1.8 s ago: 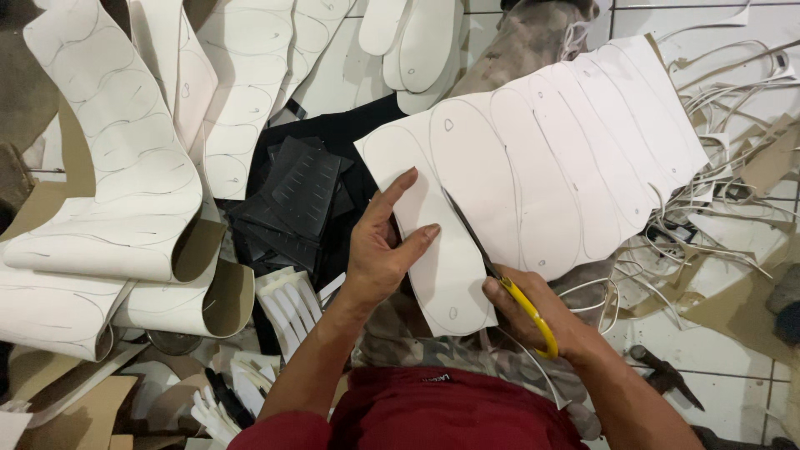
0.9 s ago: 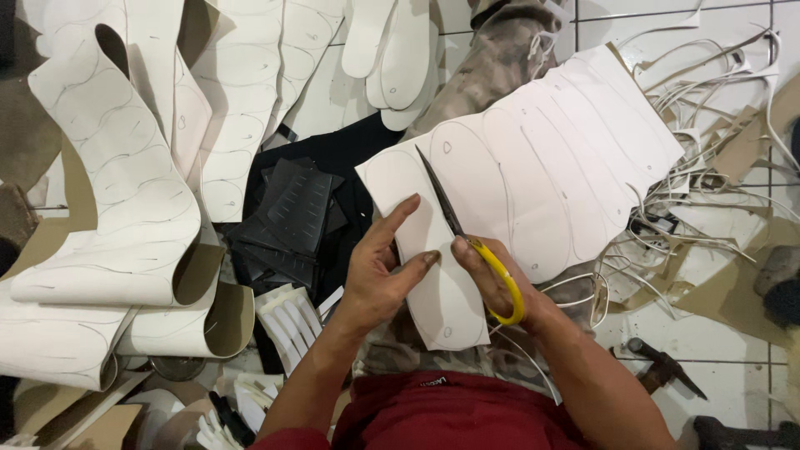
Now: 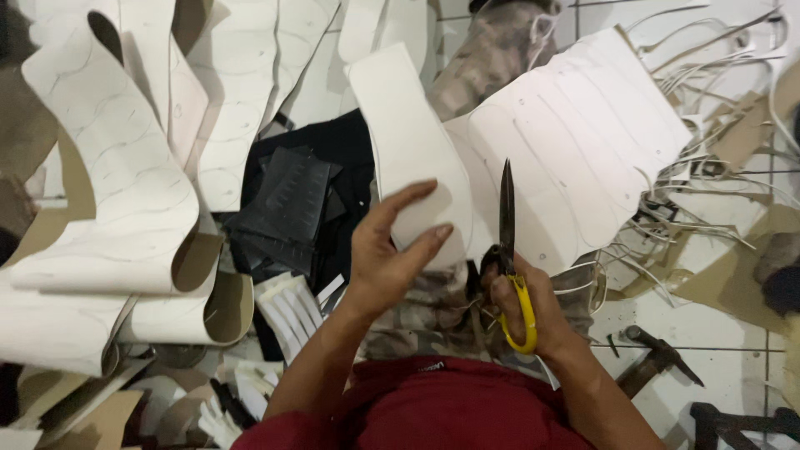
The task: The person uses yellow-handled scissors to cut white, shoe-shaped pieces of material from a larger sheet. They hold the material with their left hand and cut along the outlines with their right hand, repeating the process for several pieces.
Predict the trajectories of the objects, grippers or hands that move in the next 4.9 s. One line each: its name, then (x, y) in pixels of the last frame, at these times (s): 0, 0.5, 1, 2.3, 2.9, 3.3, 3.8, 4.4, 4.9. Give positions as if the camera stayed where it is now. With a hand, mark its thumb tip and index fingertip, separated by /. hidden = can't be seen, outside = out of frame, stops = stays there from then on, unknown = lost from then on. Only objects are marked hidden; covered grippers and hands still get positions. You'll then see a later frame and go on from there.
yellow-handled scissors: (508, 262) (492, 291) (496, 287) (501, 281) (504, 279) (499, 279) (504, 279) (504, 288) (508, 280)
white shoe-shaped piece: (415, 156) (381, 144) (389, 150) (406, 170) (422, 188) (418, 191) (440, 217) (444, 231) (460, 248)
left hand: (446, 234)/(426, 185) (443, 214)/(408, 169) (447, 220)/(416, 175) (433, 224)/(423, 177) (443, 231)/(429, 173) (430, 220)/(426, 172) (449, 229)/(437, 167) (442, 215)/(424, 154) (455, 228)/(442, 167)
right hand: (492, 280)/(478, 282) (487, 311)/(468, 297) (485, 296)/(488, 309) (492, 293)/(492, 305) (492, 287)/(489, 287) (492, 294)/(496, 299) (483, 287)/(483, 284) (477, 312)/(466, 280) (471, 297)/(474, 290)

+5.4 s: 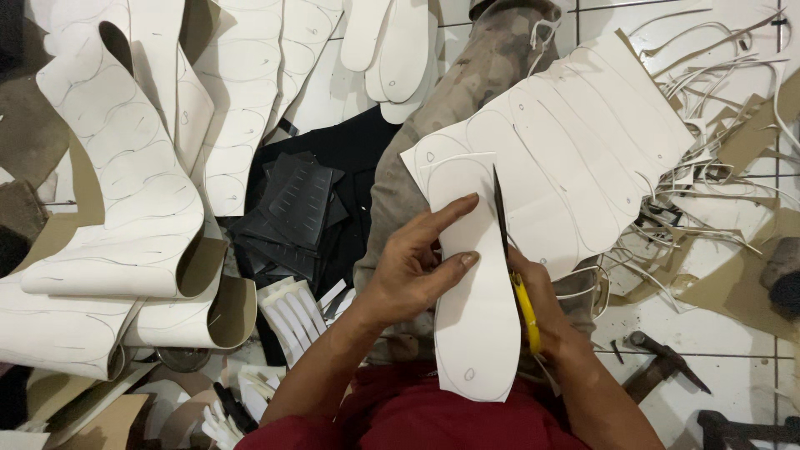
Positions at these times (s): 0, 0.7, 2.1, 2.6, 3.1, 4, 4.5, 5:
yellow-handled scissors: (511, 265) (508, 257) (530, 271) (527, 256) (506, 255) (520, 258) (521, 250) (513, 249)
white shoe-shaped piece: (472, 275) (468, 275) (405, 289) (426, 260) (366, 249) (368, 220) (387, 142) (413, 145)
left hand: (467, 257)/(464, 200) (468, 251)/(464, 201) (430, 259)/(458, 224) (411, 257)/(445, 182) (480, 217)/(469, 210) (483, 208)/(488, 224) (444, 198)/(416, 177) (478, 216)/(453, 187)
right hand: (492, 265)/(477, 256) (499, 271)/(479, 245) (524, 292)/(539, 295) (521, 271)/(519, 287) (493, 273)/(483, 274) (515, 270)/(509, 282) (507, 266)/(500, 282) (501, 263)/(484, 259)

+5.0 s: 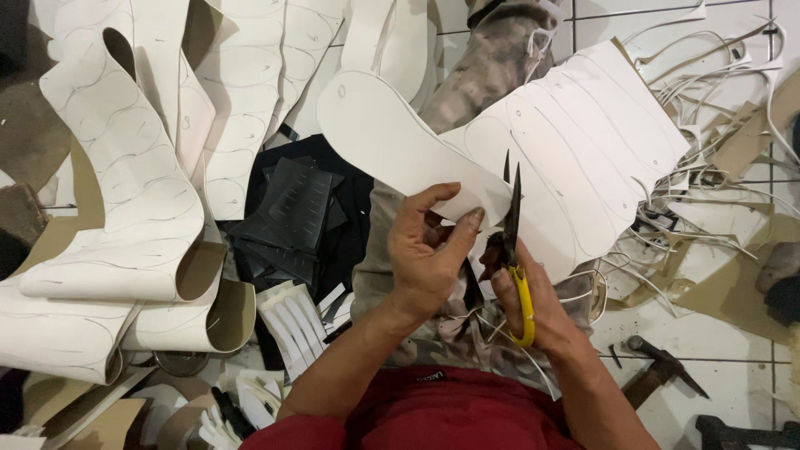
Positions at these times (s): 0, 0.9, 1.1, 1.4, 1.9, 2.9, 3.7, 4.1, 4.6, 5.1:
yellow-handled scissors: (511, 252) (513, 262) (514, 264) (507, 274) (512, 271) (525, 298) (509, 254) (516, 261) (522, 254) (509, 268)
white shoe-shaped piece: (412, 150) (423, 144) (422, 146) (413, 151) (432, 147) (452, 183) (467, 217) (474, 229) (475, 241) (453, 228)
left hand: (476, 220)/(452, 191) (456, 221)/(441, 167) (451, 222)/(439, 167) (437, 201)/(427, 151) (461, 222)/(451, 163) (469, 225)/(451, 159) (467, 221)/(447, 163) (476, 235)/(463, 174) (475, 249)/(477, 192) (460, 224)/(451, 176)
right hand: (500, 266)/(483, 262) (512, 279)/(512, 291) (511, 283)/(515, 295) (498, 292)/(502, 297) (502, 282)/(502, 292) (501, 295)/(499, 287) (493, 296)/(484, 277) (492, 287)/(487, 272) (517, 268)/(506, 278) (503, 285)/(499, 288)

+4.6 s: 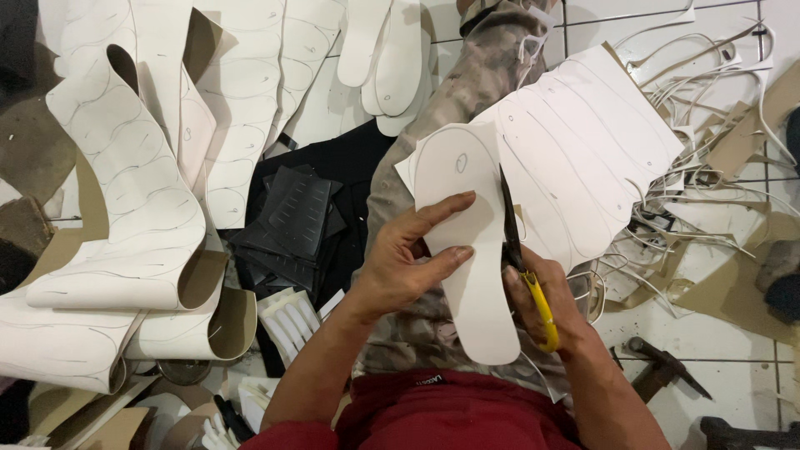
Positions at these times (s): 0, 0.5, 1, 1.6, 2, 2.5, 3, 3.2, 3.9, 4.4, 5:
yellow-handled scissors: (516, 256) (505, 270) (513, 263) (519, 258) (521, 263) (527, 247) (517, 249) (518, 249) (518, 255) (508, 248) (512, 258)
white shoe-shaped piece: (468, 244) (446, 231) (454, 271) (453, 281) (430, 287) (420, 246) (407, 243) (403, 240) (371, 213) (371, 194) (373, 172)
left hand: (467, 251)/(468, 196) (452, 227)/(442, 180) (464, 250)/(464, 204) (466, 263)/(477, 217) (450, 265)/(471, 221) (437, 234)/(461, 196) (476, 213)/(485, 208) (470, 207)/(483, 217) (463, 206)/(456, 198) (479, 217)/(468, 197) (466, 211)/(455, 187)
right hand: (511, 270)/(502, 280) (499, 287)/(495, 291) (511, 277)/(506, 289) (512, 275)/(505, 277) (515, 282)/(516, 289) (518, 257)/(503, 282) (505, 263)/(490, 266) (514, 262)/(493, 269) (510, 268)/(502, 284) (498, 261)/(483, 264) (506, 272)/(502, 282)

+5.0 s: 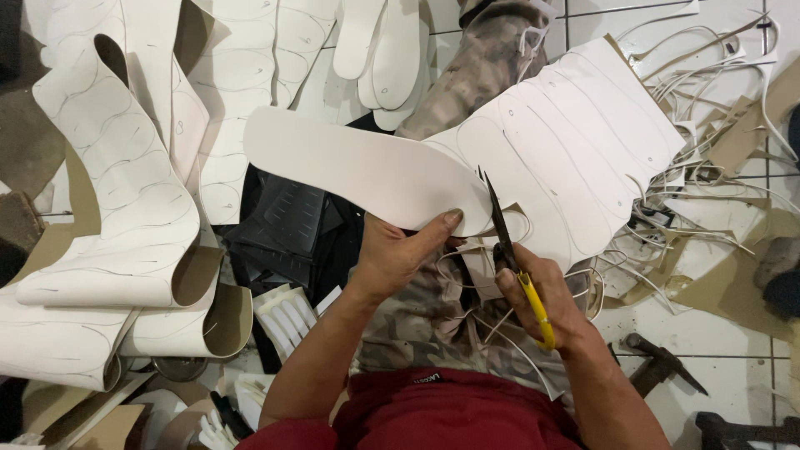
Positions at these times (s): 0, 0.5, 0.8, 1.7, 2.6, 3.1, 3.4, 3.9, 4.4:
yellow-handled scissors: (511, 257) (510, 259) (513, 260) (517, 266) (573, 234) (578, 238) (606, 256) (598, 277) (625, 308)
white sheet with traced insole outlines: (554, 155) (554, 155) (554, 155) (554, 155) (554, 155) (554, 155) (568, 163) (554, 141) (564, 137)
white shoe-shaped piece: (370, 169) (365, 163) (371, 166) (375, 167) (365, 51) stops
left hand: (466, 211)/(454, 186) (454, 219)/(448, 188) (462, 219)/(455, 191) (448, 232)/(446, 202) (347, 107)/(305, 76) (473, 290)/(471, 273) (502, 249)/(513, 223) (452, 208)/(447, 187) (587, 282)/(579, 206)
right hand: (505, 271)/(501, 282) (500, 281)/(501, 280) (506, 273)/(504, 280) (509, 282)/(516, 290) (577, 238)/(552, 260) (578, 243)/(550, 260) (592, 257)/(565, 269) (582, 277)/(555, 292) (608, 299)/(581, 307)

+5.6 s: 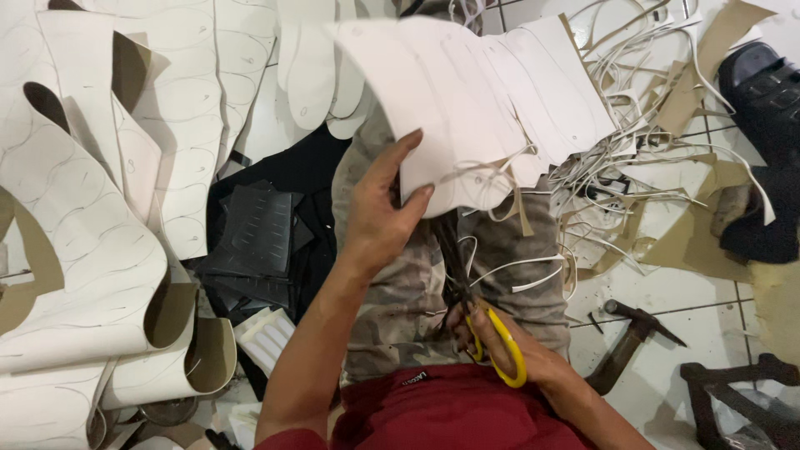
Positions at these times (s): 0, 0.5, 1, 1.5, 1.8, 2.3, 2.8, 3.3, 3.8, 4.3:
yellow-handled scissors: (469, 300) (474, 307) (466, 285) (462, 291) (458, 285) (461, 279) (451, 277) (449, 262) (440, 240) (424, 227)
white sheet with traced insole outlines: (481, 106) (479, 116) (466, 136) (465, 151) (468, 152) (481, 151) (467, 160) (465, 155) (467, 156) (475, 164)
white shoe-shaped piece: hidden hidden (390, 172) (383, 196) (378, 202) (386, 209) (376, 236) (381, 243) (385, 250) (383, 264)
left hand: (425, 182)/(418, 133) (420, 185)/(412, 136) (418, 227)/(403, 177) (407, 223)/(390, 175) (408, 232)/(391, 182) (418, 241)/(394, 184) (382, 219)/(350, 170) (382, 231)/(345, 178) (389, 243)/(356, 185) (392, 263)/(368, 205)
right hand: (474, 314)/(451, 328) (475, 322)/(450, 320) (467, 296)/(451, 314) (459, 310)/(467, 311) (450, 296)/(457, 315) (446, 275)/(442, 300) (447, 297)/(442, 309) (446, 271)/(455, 296) (432, 248)/(428, 270) (420, 232)/(426, 266)

